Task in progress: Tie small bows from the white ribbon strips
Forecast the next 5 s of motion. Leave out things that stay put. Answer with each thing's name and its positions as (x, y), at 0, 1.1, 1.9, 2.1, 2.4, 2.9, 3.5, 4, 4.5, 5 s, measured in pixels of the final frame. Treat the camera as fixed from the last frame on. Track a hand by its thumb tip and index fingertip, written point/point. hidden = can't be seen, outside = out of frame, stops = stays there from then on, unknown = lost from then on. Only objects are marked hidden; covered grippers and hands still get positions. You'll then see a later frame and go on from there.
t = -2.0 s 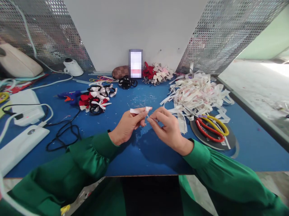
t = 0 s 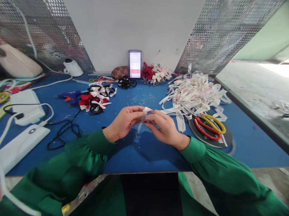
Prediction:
small white ribbon bow: (145, 113) (149, 115) (144, 117) (144, 119) (142, 121) (149, 113) (148, 114) (147, 113) stops
left hand: (149, 113)/(151, 113) (149, 116)/(153, 119) (144, 110)/(148, 107) (144, 113)/(149, 107) (143, 112)/(146, 104) (146, 108)/(150, 115) (151, 116)/(149, 121) (147, 111)/(146, 119) (148, 115)/(146, 119) (148, 114)/(145, 119)
right hand: (147, 123)/(144, 123) (150, 111)/(149, 113) (146, 115)/(148, 118) (146, 117)/(147, 120) (144, 122)/(145, 125) (153, 110)/(152, 113) (151, 111)/(150, 116) (145, 116)/(149, 119) (150, 116)/(153, 120) (151, 115)/(157, 120)

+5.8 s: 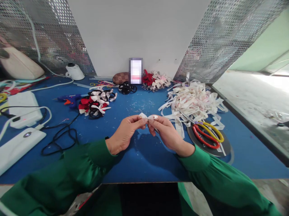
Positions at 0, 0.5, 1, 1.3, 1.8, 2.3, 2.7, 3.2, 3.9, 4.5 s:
small white ribbon bow: (148, 118) (149, 120) (148, 118) (146, 118) (146, 119) (146, 120) (146, 122) (145, 120) (153, 128) (148, 123)
left hand: (149, 119)/(146, 125) (149, 122)/(145, 128) (149, 119)/(146, 123) (146, 117)/(144, 121) (150, 122)/(148, 122) (151, 122)/(150, 124) (148, 125)/(146, 132) (153, 124)/(150, 125) (148, 122)/(146, 124) (148, 121)/(147, 122)
right hand: (148, 120)/(151, 128) (152, 124)/(159, 133) (150, 124)/(158, 131) (147, 122)/(147, 119) (150, 120)/(148, 121) (151, 119)/(148, 121) (148, 121)/(150, 125) (149, 120)/(150, 124) (149, 122)/(151, 127) (149, 119)/(150, 122)

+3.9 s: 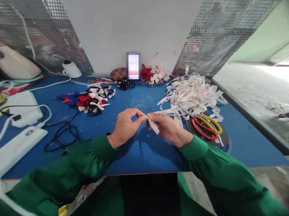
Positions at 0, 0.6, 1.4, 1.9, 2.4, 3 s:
small white ribbon bow: (151, 122) (146, 118) (145, 113) (144, 117) (143, 116) (145, 121)
right hand: (146, 116)/(149, 122) (147, 113)/(148, 116) (148, 111)/(150, 115) (144, 116)/(148, 119) (144, 116)/(147, 118) (145, 114)/(147, 117)

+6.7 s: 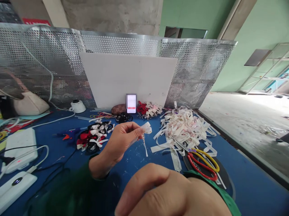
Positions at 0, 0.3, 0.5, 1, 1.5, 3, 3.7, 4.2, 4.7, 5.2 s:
small white ribbon bow: (146, 129) (144, 126) (138, 124) (136, 121) (137, 117) (136, 123) (136, 120) stops
left hand: (149, 129)/(141, 135) (144, 124)/(140, 132) (142, 123)/(137, 128) (141, 123)/(139, 121) (137, 117)/(135, 117) (134, 119)/(136, 120) (136, 120)/(136, 119) (136, 119)/(137, 121) (136, 120)/(136, 120) (135, 119)/(133, 120)

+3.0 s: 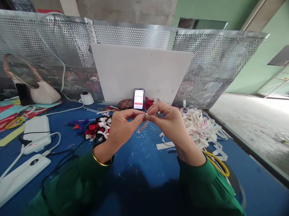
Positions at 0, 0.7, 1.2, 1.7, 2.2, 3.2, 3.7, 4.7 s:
right hand: (146, 116)/(150, 118) (149, 111)/(149, 113) (152, 112)/(150, 116) (152, 112)/(149, 117) (147, 112)/(148, 115) (150, 113)/(146, 115) (148, 114)/(147, 116) (150, 114)/(148, 116)

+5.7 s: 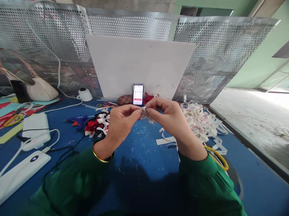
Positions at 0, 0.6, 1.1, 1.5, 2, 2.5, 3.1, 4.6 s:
small white ribbon bow: (144, 110) (143, 111) (144, 111) (144, 110) (146, 107) (146, 107) (149, 112) (146, 145)
left hand: (142, 110)/(143, 111) (141, 110)/(143, 112) (143, 110)/(143, 111) (142, 110)/(143, 112) (148, 109)/(145, 105) (147, 109)/(144, 110) (151, 114)/(148, 117) (146, 144)/(145, 151)
right hand: (149, 110)/(147, 112) (148, 110)/(145, 112) (149, 109)/(147, 112) (150, 109)/(148, 111) (149, 105)/(149, 108) (146, 103)/(145, 101) (148, 101)/(149, 108) (147, 146)/(148, 150)

